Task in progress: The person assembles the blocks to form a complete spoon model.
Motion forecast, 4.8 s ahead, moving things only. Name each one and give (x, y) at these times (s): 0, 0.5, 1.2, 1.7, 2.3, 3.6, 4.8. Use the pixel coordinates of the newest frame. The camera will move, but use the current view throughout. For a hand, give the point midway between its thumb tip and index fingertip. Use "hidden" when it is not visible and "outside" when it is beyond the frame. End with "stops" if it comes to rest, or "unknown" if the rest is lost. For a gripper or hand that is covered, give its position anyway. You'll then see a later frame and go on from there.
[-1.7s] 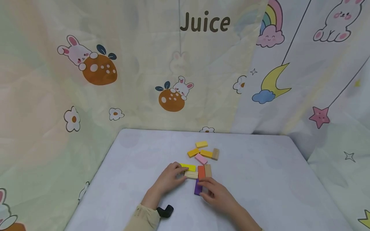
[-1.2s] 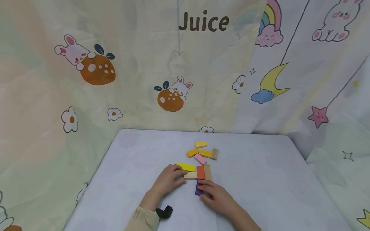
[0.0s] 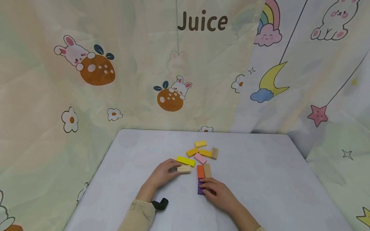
long tan wooden block: (208, 173) (208, 173) (208, 174) (208, 174) (208, 173) (176, 194) (183, 184)
right hand: (202, 190) (202, 190) (209, 179) (211, 173) (209, 175) (176, 194) (183, 185)

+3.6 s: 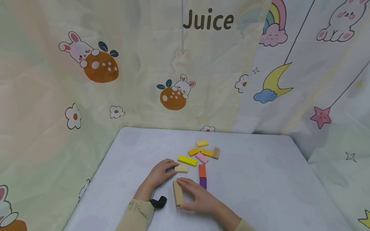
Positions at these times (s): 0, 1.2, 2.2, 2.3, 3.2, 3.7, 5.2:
long tan wooden block: (178, 193) (185, 183) (182, 184) stops
purple block: (203, 184) (203, 184) (203, 184) (203, 184) (203, 184) (203, 184) (213, 172)
right hand: (179, 193) (185, 184) (182, 186) (182, 186) (181, 186) (195, 179) (215, 172)

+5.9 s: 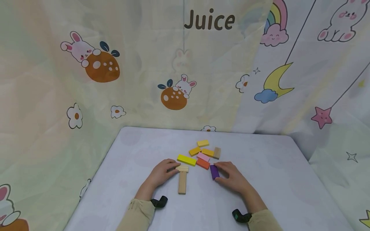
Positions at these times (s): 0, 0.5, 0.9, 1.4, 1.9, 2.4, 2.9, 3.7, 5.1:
purple block: (214, 172) (211, 174) (202, 180) (190, 189) (183, 198) (181, 202) stops
right hand: (216, 172) (211, 175) (202, 181) (190, 192) (183, 199) (179, 204) (179, 205) (179, 206) (207, 173)

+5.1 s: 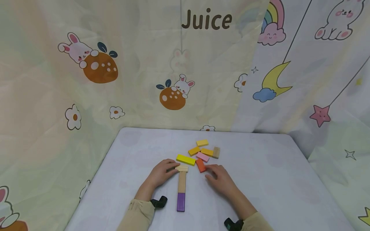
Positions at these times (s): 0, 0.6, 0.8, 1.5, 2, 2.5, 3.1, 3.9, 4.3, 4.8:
red-orange block: (201, 166) (201, 166) (200, 166) (200, 166) (202, 167) (196, 177) (186, 200) (181, 215) (179, 220) (180, 222)
right hand: (206, 173) (203, 169) (203, 167) (202, 166) (203, 167) (197, 178) (186, 202) (181, 218) (180, 222) (178, 226)

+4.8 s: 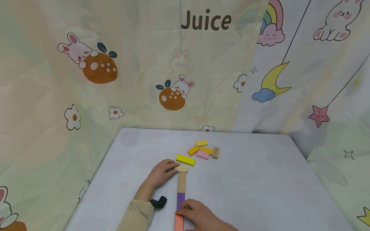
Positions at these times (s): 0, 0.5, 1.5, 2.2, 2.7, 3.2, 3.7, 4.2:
right hand: (178, 226) (178, 225) (196, 166) (192, 162) (192, 161) (190, 162) stops

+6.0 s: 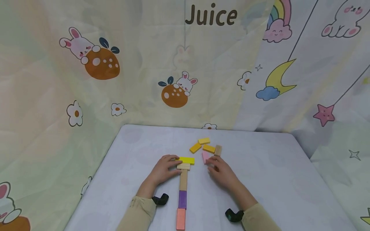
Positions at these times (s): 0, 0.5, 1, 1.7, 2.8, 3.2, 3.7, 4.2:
pink block: (206, 157) (206, 158) (206, 157) (200, 156) (179, 150) stops
right hand: (208, 165) (207, 158) (207, 158) (201, 156) (180, 150) (179, 151) (179, 152) (184, 148)

